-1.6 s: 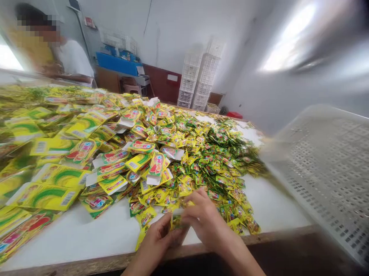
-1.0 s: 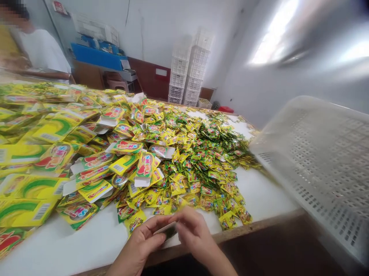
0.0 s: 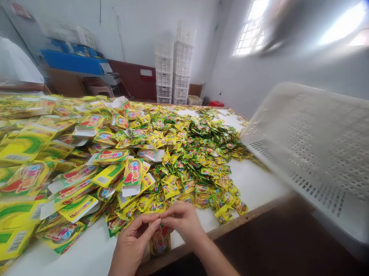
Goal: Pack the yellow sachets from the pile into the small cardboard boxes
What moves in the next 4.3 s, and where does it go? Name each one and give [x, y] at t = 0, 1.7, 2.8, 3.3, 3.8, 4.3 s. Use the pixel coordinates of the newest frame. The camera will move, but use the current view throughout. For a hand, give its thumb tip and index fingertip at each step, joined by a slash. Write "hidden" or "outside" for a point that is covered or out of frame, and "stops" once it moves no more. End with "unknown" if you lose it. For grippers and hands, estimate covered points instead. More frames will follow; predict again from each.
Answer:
small yellow cardboard box: [133, 176] [133, 176] [133, 176] [133, 176] [157, 209] [159, 219]
bunch of yellow-green sachets: hidden [145, 245] [146, 242] [161, 249] [188, 196] [168, 202]
left hand: [159, 221]/[160, 217] [100, 267]/[96, 275] [140, 241]/[140, 242] [115, 185]/[144, 172] [152, 215]/[151, 202] [162, 219]/[155, 218]
right hand: [159, 221]/[160, 217] [140, 246]/[143, 236] [149, 243]/[149, 235] [171, 256]/[160, 252] [184, 197]/[184, 192] [168, 202]/[165, 194]

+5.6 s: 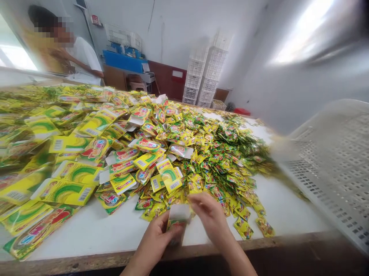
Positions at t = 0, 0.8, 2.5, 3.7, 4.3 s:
small yellow cardboard box: [170, 175] [170, 175] [170, 175] [167, 222] [169, 231]
bunch of yellow-green sachets: hidden hidden [224, 201] [200, 223] [176, 210]
left hand: [180, 223]/[183, 210] [172, 215]/[173, 207] unknown
right hand: [188, 209]/[184, 205] [177, 214]/[177, 210] [221, 203]/[220, 196] [199, 225]/[202, 215] [177, 212]/[176, 205]

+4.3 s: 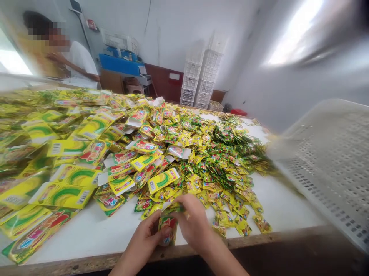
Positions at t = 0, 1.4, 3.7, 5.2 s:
small yellow cardboard box: [163, 180] [163, 180] [163, 180] [184, 223]
bunch of yellow-green sachets: hidden hidden [186, 211] [183, 203]
left hand: [172, 225]/[175, 213] [165, 219]/[172, 209] unknown
right hand: [176, 210]/[175, 203] [181, 221]/[176, 218] [187, 207]/[182, 207] [188, 200]/[184, 196]

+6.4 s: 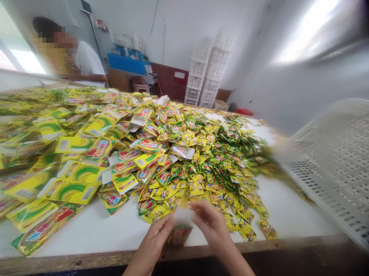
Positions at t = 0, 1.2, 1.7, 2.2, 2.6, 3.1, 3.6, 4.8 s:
small yellow cardboard box: [122, 168] [122, 168] [122, 168] [122, 168] [122, 168] [122, 168] [121, 175] [175, 221]
small yellow cardboard box: [126, 182] [126, 182] [126, 182] [126, 182] [125, 190] [123, 188] [130, 182] [115, 196]
bunch of yellow-green sachets: hidden hidden [182, 178] [193, 202] [198, 221] [203, 227] [219, 210] [189, 208]
left hand: [175, 218]/[182, 210] [180, 238]/[193, 225] unknown
right hand: [190, 218]/[186, 211] [172, 181]/[173, 180] [178, 180]/[181, 173] [191, 201]/[193, 196] [200, 216]/[196, 215] [201, 224]/[201, 213] [214, 209]/[213, 207] [188, 209]/[186, 212]

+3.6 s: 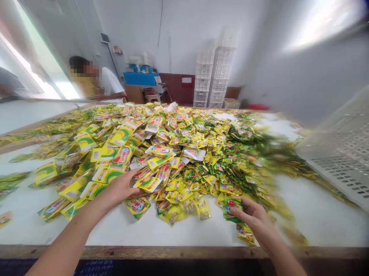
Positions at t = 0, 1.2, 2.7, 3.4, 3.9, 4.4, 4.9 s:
small yellow cardboard box: [140, 176] [191, 219] [175, 225] [175, 228] [177, 227] [174, 226] [174, 227]
small yellow cardboard box: [149, 183] [138, 195] stops
bunch of yellow-green sachets: [234, 210] [202, 207] hidden [175, 218] [176, 218] [180, 210] [174, 212]
left hand: [139, 188]/[141, 168] [185, 217]/[184, 206] [181, 226]/[181, 230] [182, 228]/[184, 224] [182, 227]/[184, 220] [177, 222]/[182, 217] [173, 218]/[178, 211]
right hand: [228, 209]/[228, 207] [202, 208]/[200, 210] [183, 219]/[183, 224] [182, 217]/[179, 220] [180, 222]/[188, 228] [184, 213]/[177, 209] [182, 214]/[181, 218]

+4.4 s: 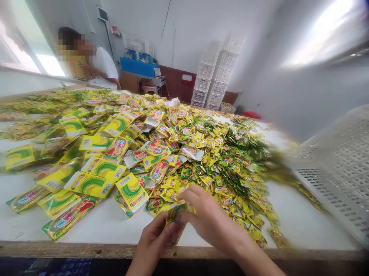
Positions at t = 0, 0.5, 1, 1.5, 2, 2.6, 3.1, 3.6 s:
small yellow cardboard box: [174, 226] [174, 228] [178, 229] [179, 234] [184, 231] [184, 234] [188, 227] [184, 228]
bunch of yellow-green sachets: [180, 209] [174, 212] [176, 216] [177, 222] [182, 221] hidden hidden hidden
left hand: [176, 222]/[179, 216] [172, 218]/[175, 210] [182, 227]/[183, 218] [182, 229]/[186, 219] [185, 228]/[188, 217] [183, 228]/[188, 221] [185, 221]/[186, 212] [181, 212]/[183, 205]
right hand: [184, 213]/[178, 209] [182, 214]/[181, 218] [186, 215]/[184, 218] [184, 229]/[183, 226] [187, 223]/[182, 222] [194, 232]/[189, 229] [195, 221]/[192, 217] [190, 212]/[189, 210]

